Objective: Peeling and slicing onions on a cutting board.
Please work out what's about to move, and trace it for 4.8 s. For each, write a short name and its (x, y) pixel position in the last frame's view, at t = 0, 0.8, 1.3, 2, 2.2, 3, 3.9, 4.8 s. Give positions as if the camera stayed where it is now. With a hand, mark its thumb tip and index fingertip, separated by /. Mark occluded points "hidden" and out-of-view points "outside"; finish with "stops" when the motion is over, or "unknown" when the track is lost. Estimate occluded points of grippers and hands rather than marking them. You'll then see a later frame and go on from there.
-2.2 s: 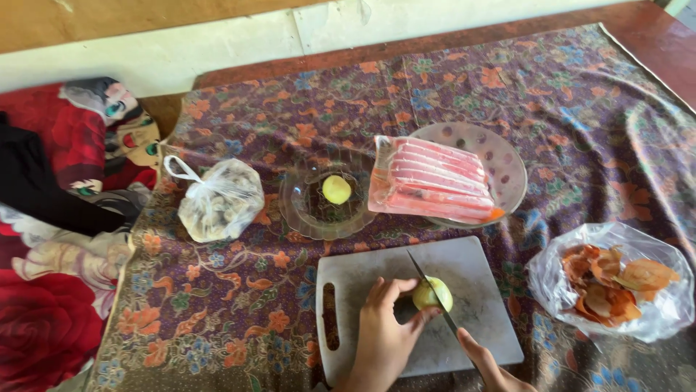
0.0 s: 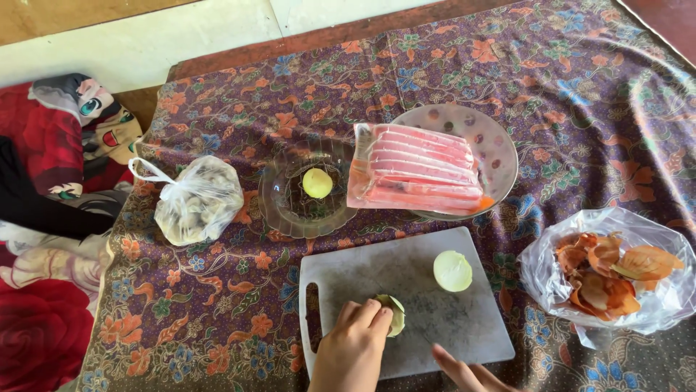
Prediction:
kitchen knife: (405, 316) (385, 291) (381, 295) (382, 300) (379, 293) (376, 301) (394, 319) (382, 308)
peeled onion half: (389, 316) (393, 311) (392, 311) (393, 314) (393, 312) (394, 317) (401, 319) (405, 321)
left hand: (382, 330)/(385, 311) (385, 325)/(385, 307) (385, 330)/(382, 317) (383, 333)/(383, 321) (384, 331)/(384, 319) (381, 336)/(383, 323) (377, 335)/(384, 322) (386, 333)/(385, 328)
right hand: (455, 383)/(442, 342) (450, 365)/(416, 322) (451, 370)/(419, 330) (451, 386)/(423, 344) (446, 374)/(412, 326) (453, 385)/(418, 338) outside/(434, 357) (449, 382)/(416, 328)

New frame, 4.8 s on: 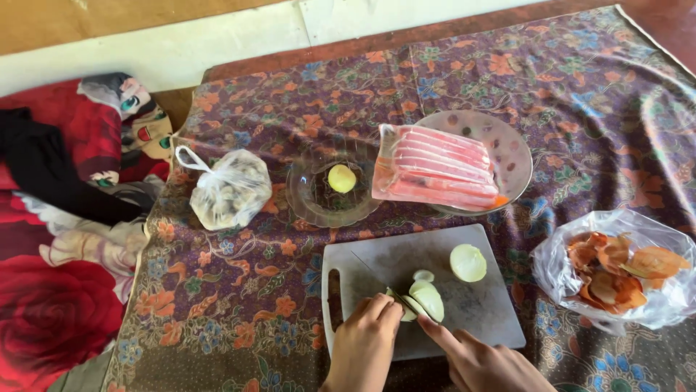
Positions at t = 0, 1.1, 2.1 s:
kitchen knife: (391, 292) (379, 282) (409, 311)
right hand: (453, 365)/(424, 311) (444, 356)/(419, 314) (465, 376)/(461, 364)

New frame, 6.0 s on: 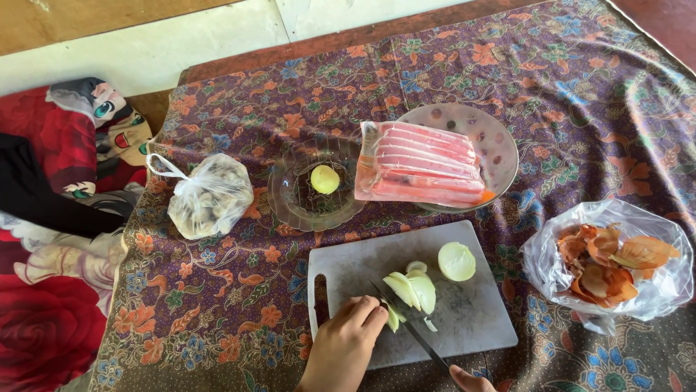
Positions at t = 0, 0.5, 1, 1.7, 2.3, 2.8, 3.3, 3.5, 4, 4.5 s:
kitchen knife: hidden (385, 307) (405, 325) (380, 295) (408, 315) (407, 314) (396, 301) (395, 303) (385, 291) (388, 301)
peeled onion half: (405, 297) (407, 300) (411, 299) (407, 299) (412, 297) (413, 295) (412, 292) (414, 293) (413, 290) (418, 293)
left hand: (375, 324)/(380, 313) (375, 329)/(381, 318) (377, 328)/(383, 314) (374, 326)/(381, 311) (377, 324)/(382, 310) (375, 319)/(382, 307) (385, 322)/(388, 313) (396, 327)/(391, 319) (389, 325)/(389, 312) (397, 331)/(389, 317)

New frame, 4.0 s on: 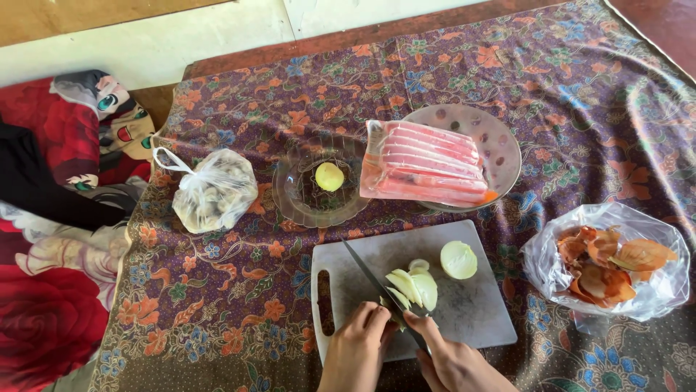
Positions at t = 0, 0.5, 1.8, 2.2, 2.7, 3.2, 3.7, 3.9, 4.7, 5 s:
kitchen knife: (383, 291) (385, 301) (421, 343) (410, 309) (407, 303) (398, 300) (389, 286) (403, 302) (391, 288) (387, 283)
peeled onion half: (410, 291) (415, 293) (426, 285) stops
peeled onion half: (458, 260) (458, 260) (453, 264) (377, 294) (374, 298) (386, 307) (390, 311) stops
left hand: (386, 325)/(386, 312) (394, 331)/(386, 317) (459, 276)/(450, 255) (380, 307)/(376, 285) (385, 326)/(379, 304) (397, 323)/(386, 304) stops
right hand: (425, 360)/(414, 313) (436, 370)/(415, 321) (442, 373)/(426, 333) (454, 367)/(438, 320) (452, 369)/(437, 319) (457, 375)/(436, 329) (447, 366)/(426, 320) (452, 365)/(446, 337) unknown

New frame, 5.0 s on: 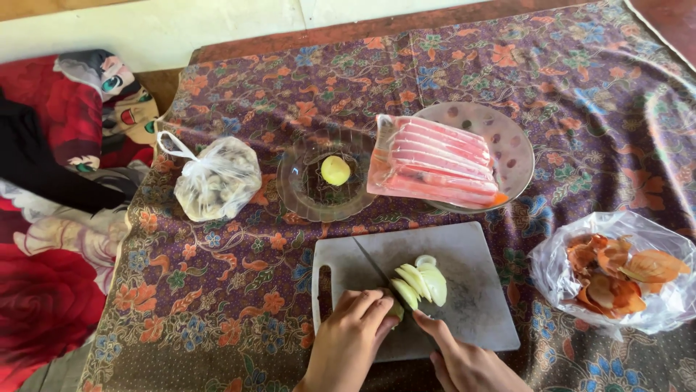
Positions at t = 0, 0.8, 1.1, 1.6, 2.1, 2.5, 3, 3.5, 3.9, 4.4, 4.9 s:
kitchen knife: (385, 279) (408, 315) (381, 280) (384, 289) (379, 284) (370, 277) (386, 279) (387, 299) (369, 279) (389, 304) (371, 281)
left hand: (394, 322)/(387, 302) (394, 323)/(383, 306) (393, 322)/(385, 305) (374, 322)/(378, 303) (385, 325)/(380, 308) stops
right hand: (440, 356)/(419, 309) (441, 370)/(442, 356) (435, 360)/(412, 313) (440, 369)/(414, 323) (438, 362)/(416, 322) (414, 352)/(393, 302) (445, 368)/(420, 319) (437, 373)/(421, 331) (426, 358)/(400, 308) (441, 379)/(426, 337) (430, 361)/(405, 315)

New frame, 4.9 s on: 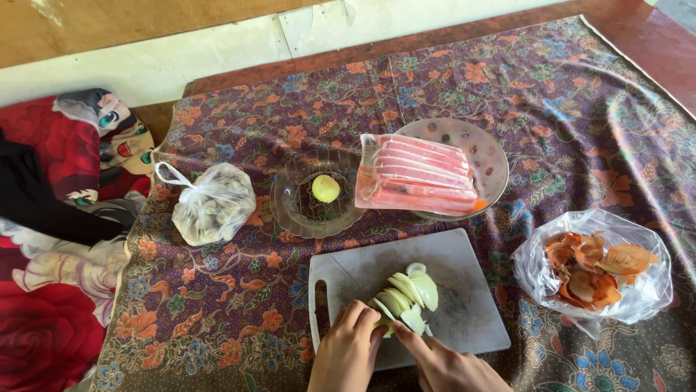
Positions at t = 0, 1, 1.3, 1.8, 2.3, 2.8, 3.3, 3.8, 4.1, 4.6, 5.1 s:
kitchen knife: (365, 292) (383, 302) (368, 286) (380, 299) (381, 303) (364, 283) (383, 303) (377, 301) (361, 287) (379, 302) (375, 296)
right hand: (426, 368)/(399, 323) (451, 375)/(423, 336) (428, 358)/(403, 315) (443, 366)/(418, 327) (451, 384)/(422, 336) (420, 358)/(395, 307) (443, 365)/(418, 328) (446, 383)/(417, 336) (426, 367)/(402, 319) (442, 374)/(415, 333) (432, 358)/(407, 319)

